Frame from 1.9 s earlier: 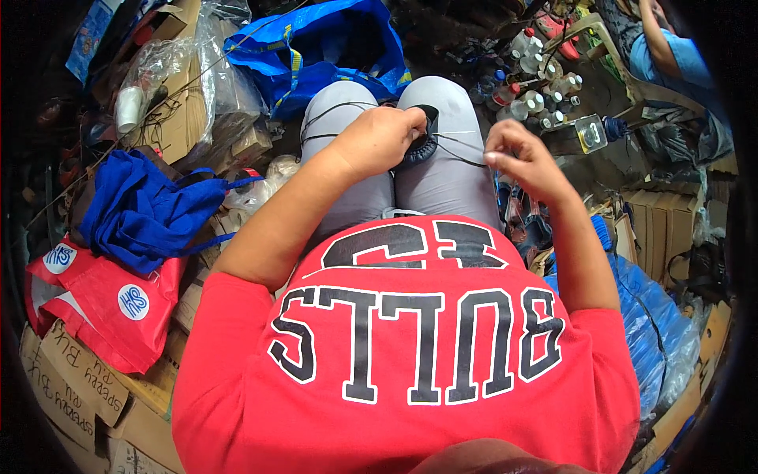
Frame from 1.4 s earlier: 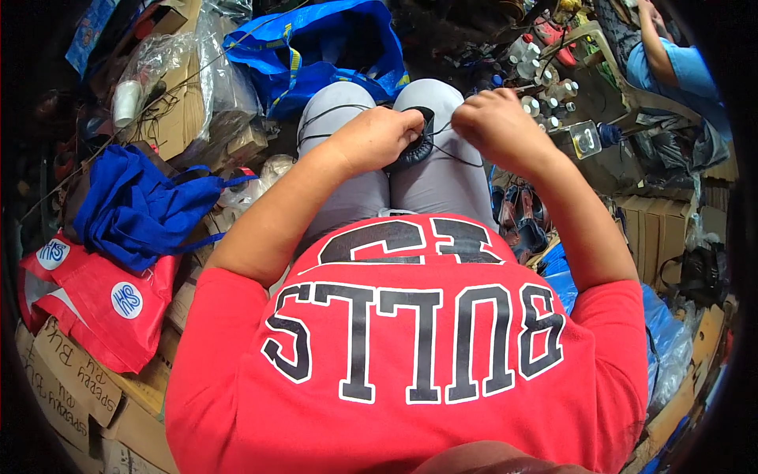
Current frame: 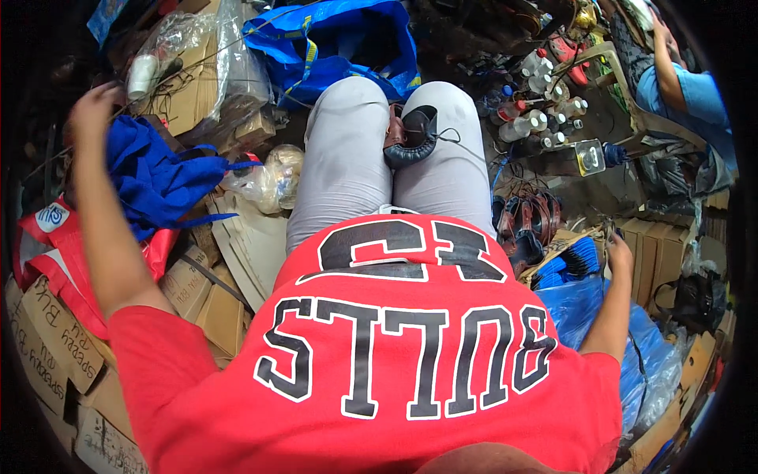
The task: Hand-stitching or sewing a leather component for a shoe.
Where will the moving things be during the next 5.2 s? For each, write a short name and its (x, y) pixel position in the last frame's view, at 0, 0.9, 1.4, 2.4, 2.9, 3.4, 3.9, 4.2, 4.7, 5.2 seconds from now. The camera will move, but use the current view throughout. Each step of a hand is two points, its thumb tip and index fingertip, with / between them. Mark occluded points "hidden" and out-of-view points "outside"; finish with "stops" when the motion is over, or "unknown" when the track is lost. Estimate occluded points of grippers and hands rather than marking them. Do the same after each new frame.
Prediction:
black and brown leather shoe upper: (411, 135) (411, 135) (410, 144) (411, 150) (412, 137) (412, 137) (412, 137) (412, 137) (421, 141) (461, 155)
long black thread: (451, 135) (458, 140) (334, 93) (337, 92) (452, 132) (448, 135) (439, 143) (306, 116) stops
left hand: (112, 89)/(107, 84) (318, 99)/(321, 90) (428, 135)/(428, 123) (425, 138)/(435, 131) (351, 148)/(342, 144) (342, 151)/(323, 161) (342, 55)/(333, 91) (309, 85)/(314, 86) (404, 170)/(411, 151) (442, 186)/(451, 158)
right hand: (605, 241)/(610, 230) (506, 148)/(496, 131) (459, 135)/(452, 129) (448, 142)/(442, 140) (471, 115)/(474, 121) (512, 96)/(507, 117) (517, 113)/(514, 140) (534, 148)/(537, 122) (433, 137)/(448, 131) (486, 142)/(493, 153)

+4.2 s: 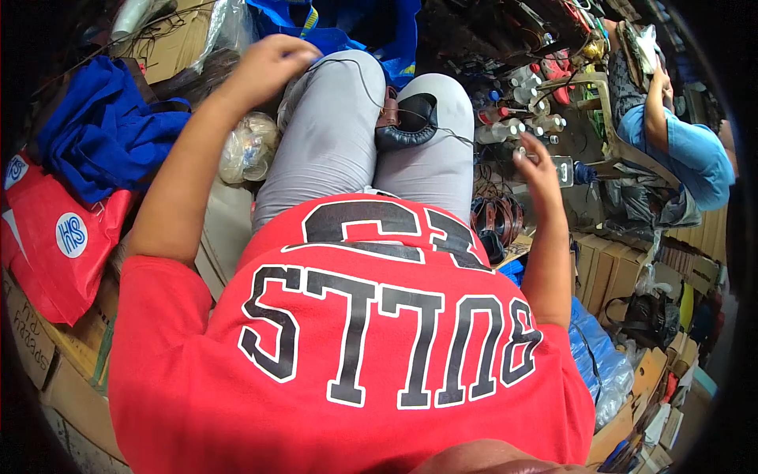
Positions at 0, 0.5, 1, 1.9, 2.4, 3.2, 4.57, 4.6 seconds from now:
black and brown leather shoe upper: (407, 122) (414, 129) (450, 150) (426, 134) (421, 130) (423, 130) stops
long black thread: (456, 136) (456, 136) (456, 136) (358, 67) (466, 138) (469, 142) (356, 65) (356, 65)
metal sewing needle: hidden hidden hidden hidden hidden (459, 137) (439, 132) (439, 133)
left hand: (311, 51)/(313, 54) (389, 155)/(397, 138) (425, 177)/(439, 151) (439, 124)/(445, 114) (445, 127)/(443, 121) (438, 126)/(452, 130) (418, 102)/(440, 102) (408, 97)/(433, 97)
right hand: (514, 155)/(521, 132) (425, 127)/(439, 124) (475, 141)/(478, 153) (454, 137)/(459, 146) (490, 162)/(488, 171) (467, 157)/(461, 145) (458, 153)/(453, 141) (458, 155)/(453, 142)

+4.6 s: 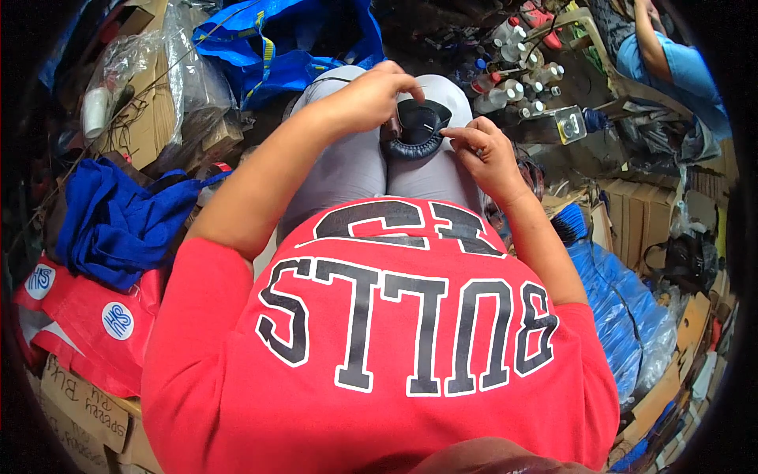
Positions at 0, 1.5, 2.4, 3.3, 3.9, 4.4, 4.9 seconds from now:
black and brown leather shoe upper: (416, 129) (421, 130) (421, 131) (428, 134) (417, 128) (407, 152) (407, 152)
long black thread: (329, 81) (335, 81) (338, 82) (462, 127) (338, 82) (391, 104) (453, 137)
left hand: (388, 100)/(414, 93) (401, 125)/(417, 122) (419, 132)/(424, 126) (421, 126)/(423, 123) (380, 127)/(387, 124) (433, 120)/(437, 145) (60, 146)/(57, 148)
right hand: (455, 147)/(446, 135) (466, 143)/(444, 132) (445, 140)/(438, 127) (496, 119)/(502, 117) (461, 138)/(454, 137) (479, 78)/(459, 94) (623, 241)/(625, 238)

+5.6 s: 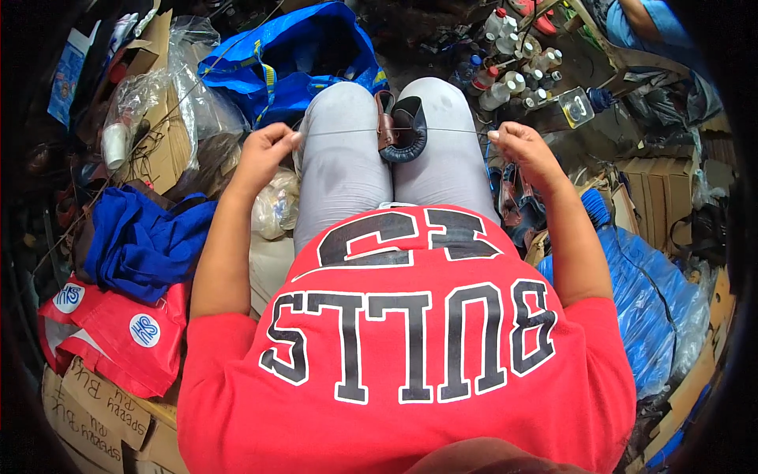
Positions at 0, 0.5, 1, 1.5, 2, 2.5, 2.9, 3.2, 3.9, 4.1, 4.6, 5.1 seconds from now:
black and brown leather shoe upper: (403, 128) (409, 139) (410, 138) (411, 144) (414, 130) (406, 130) (406, 130) (406, 130) (415, 131) (406, 143) stops
long black thread: (454, 130) (328, 109) (326, 106) (329, 106) (323, 110) (457, 134) (462, 133) (458, 135) (329, 111) (330, 106) (451, 148) (446, 149)
metal sewing needle: hidden (434, 125) (432, 130) hidden hidden hidden hidden hidden hidden hidden (451, 135) (438, 134)
left hand: (301, 136)/(299, 144) (423, 122)/(423, 109) (422, 129)/(425, 126) (418, 141)/(433, 136) (407, 133)/(403, 119) (374, 83)/(377, 89) (390, 69)/(400, 104) (365, 73)/(372, 90) (408, 150)/(415, 136) (427, 124)/(430, 113) (428, 126)/(432, 122) (422, 128)/(435, 123)
right hand: (492, 135)/(490, 147) (455, 124)/(447, 119) (448, 137)/(441, 127) (454, 133)/(438, 132) (449, 134)/(447, 128) (467, 113)/(460, 101) (491, 75)/(484, 97) (498, 112)/(490, 122) (430, 122)/(443, 121) (433, 144)/(450, 152) (471, 153)/(462, 141) (457, 146)/(448, 137)

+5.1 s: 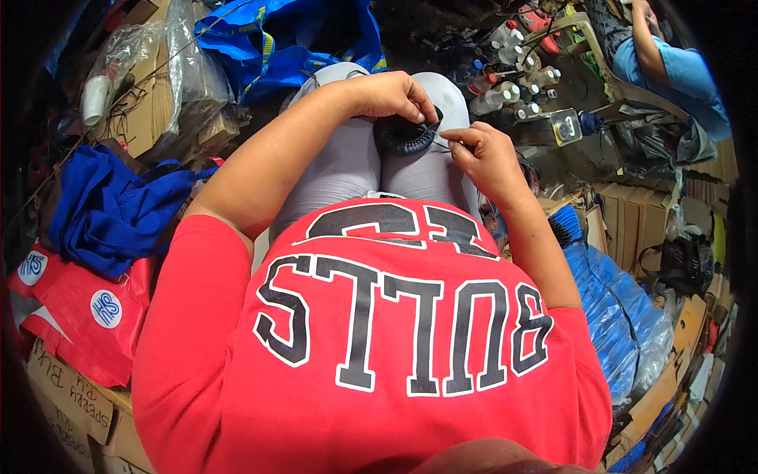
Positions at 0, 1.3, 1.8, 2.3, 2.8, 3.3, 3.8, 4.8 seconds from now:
black and brown leather shoe upper: (407, 130) (413, 126) (414, 129) (414, 127) (417, 129) (422, 135) (426, 127) (412, 122)
long black thread: (443, 148) (332, 85) (326, 97) (327, 95) (322, 99) (332, 89) (452, 142) (455, 122)
left hand: (420, 123)/(433, 120) (380, 122)/(393, 117) (396, 125)/(409, 121) (395, 124)/(411, 120) (403, 128)/(414, 124) (414, 127)/(414, 123) (408, 121)/(413, 119) (320, 71)/(320, 77)
right hand: (453, 147)/(445, 136) (448, 149)/(436, 133) (460, 142)/(436, 129) (458, 141)/(435, 129) (449, 144)/(436, 130) (434, 131)/(435, 127) (469, 150)/(472, 148) (507, 101)/(498, 103)

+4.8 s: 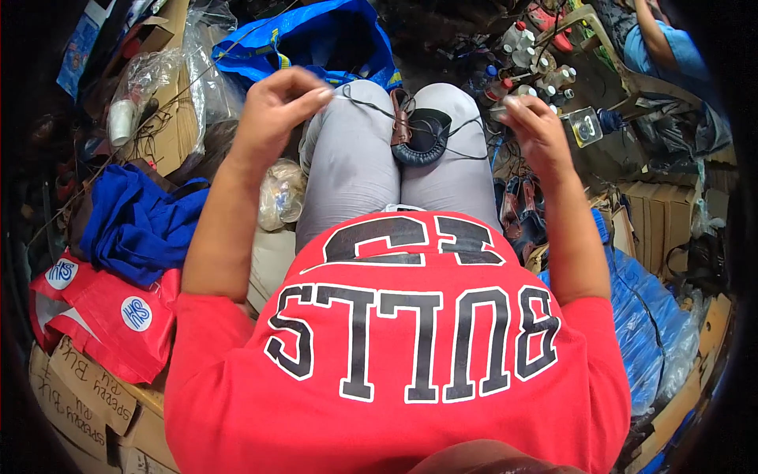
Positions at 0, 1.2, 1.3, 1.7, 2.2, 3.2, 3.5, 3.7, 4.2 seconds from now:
black and brown leather shoe upper: (419, 135) (424, 138) (424, 137) (414, 134) (417, 147) (422, 149) (421, 151) (418, 150) (427, 138)
long black thread: (463, 130) (455, 146) (452, 145) (460, 146) (465, 158) (336, 105) (460, 162) (460, 161) (462, 152)
left hand: (327, 94)/(328, 99) (407, 140)/(418, 124) (410, 135)/(412, 127) (304, 123)/(305, 123) (436, 139)/(437, 129) (430, 148)/(445, 141) (427, 144)/(443, 138) (428, 141)/(440, 134) (408, 150)/(411, 143)
right hand: (513, 104)/(506, 107) (461, 152)/(465, 154) (459, 150)/(470, 160) (523, 153)/(523, 164) (468, 134)/(462, 129) (463, 154)/(453, 151) (461, 145)/(448, 141) (459, 149)/(448, 142) (474, 172)/(481, 180)

